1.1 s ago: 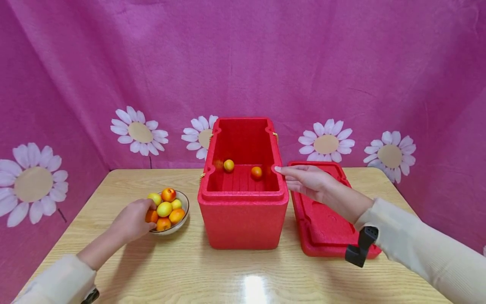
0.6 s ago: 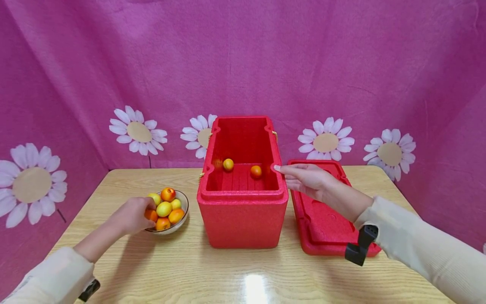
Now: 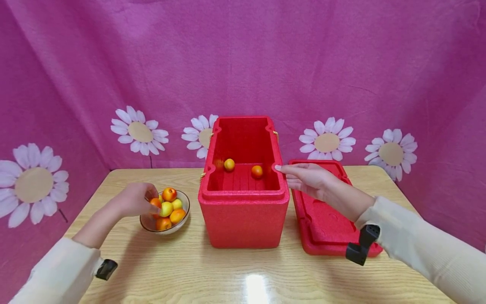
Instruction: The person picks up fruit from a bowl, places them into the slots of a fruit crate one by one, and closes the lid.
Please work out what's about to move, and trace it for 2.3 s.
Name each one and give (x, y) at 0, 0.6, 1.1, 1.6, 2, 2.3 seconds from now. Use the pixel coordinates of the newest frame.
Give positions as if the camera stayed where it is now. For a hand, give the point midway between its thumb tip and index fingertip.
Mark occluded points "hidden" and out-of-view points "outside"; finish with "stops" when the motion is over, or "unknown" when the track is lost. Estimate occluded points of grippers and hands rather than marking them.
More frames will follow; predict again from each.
small orange fruit: (156, 204) (169, 188) (180, 172) (192, 155) (209, 141) (221, 135)
left hand: (165, 205) (180, 187) (191, 173) (200, 158) (215, 145) (227, 137)

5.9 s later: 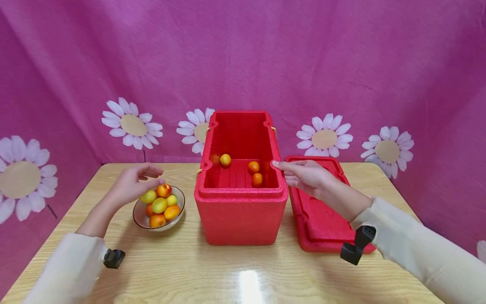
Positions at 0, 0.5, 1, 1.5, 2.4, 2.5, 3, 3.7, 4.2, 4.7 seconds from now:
yellow lemon: (148, 196) (148, 196) (146, 197) (142, 195) (148, 188) (151, 187) (161, 181) (175, 168) (181, 158) (188, 149)
left hand: (170, 175) (160, 190) (158, 193) (154, 191) (159, 186) (162, 185) (171, 178) (185, 165) (190, 157) (196, 149)

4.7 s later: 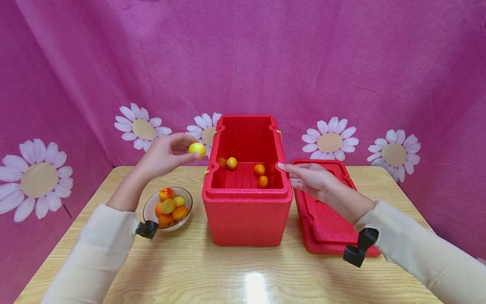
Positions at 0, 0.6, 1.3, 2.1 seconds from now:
yellow lemon: (197, 150) (213, 139) (236, 119) (252, 109)
left hand: (204, 151) (219, 138) (240, 119) (255, 108)

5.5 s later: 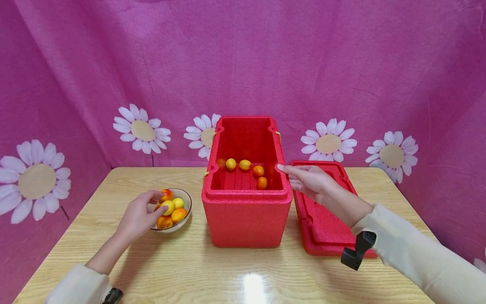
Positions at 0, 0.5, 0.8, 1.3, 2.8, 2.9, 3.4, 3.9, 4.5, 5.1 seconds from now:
yellow lemon: (168, 207) (167, 207) (168, 207) (168, 207) (167, 198) (167, 194) (173, 170) (181, 155) (189, 143) (214, 132)
left hand: (173, 200) (176, 202) (177, 202) (177, 203) (177, 194) (176, 190) (182, 167) (189, 154) (199, 142) (222, 131)

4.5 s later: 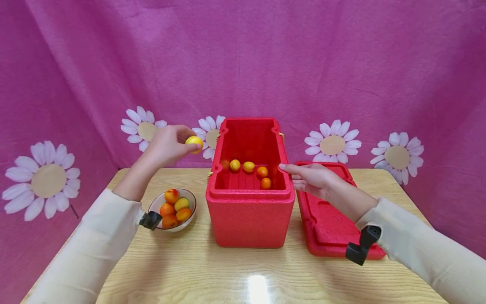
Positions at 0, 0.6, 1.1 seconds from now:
yellow lemon: (194, 144) (219, 132) (236, 127)
left hand: (203, 143) (226, 132) (243, 127)

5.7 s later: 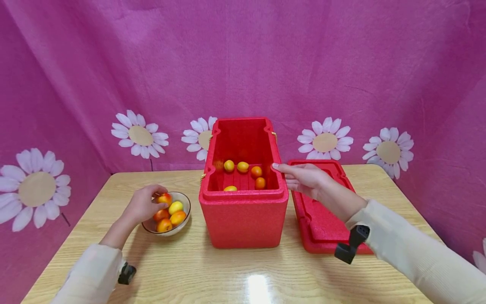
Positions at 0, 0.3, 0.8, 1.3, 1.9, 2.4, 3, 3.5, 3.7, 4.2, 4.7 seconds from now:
red and yellow peach: (165, 200) (165, 200) (164, 199) (170, 194) (176, 186) (181, 174) (191, 160) (206, 146) (211, 142) (235, 134) (251, 128)
left hand: (174, 196) (174, 197) (174, 195) (178, 189) (183, 182) (188, 172) (197, 157) (211, 144) (217, 140) (238, 131) (254, 126)

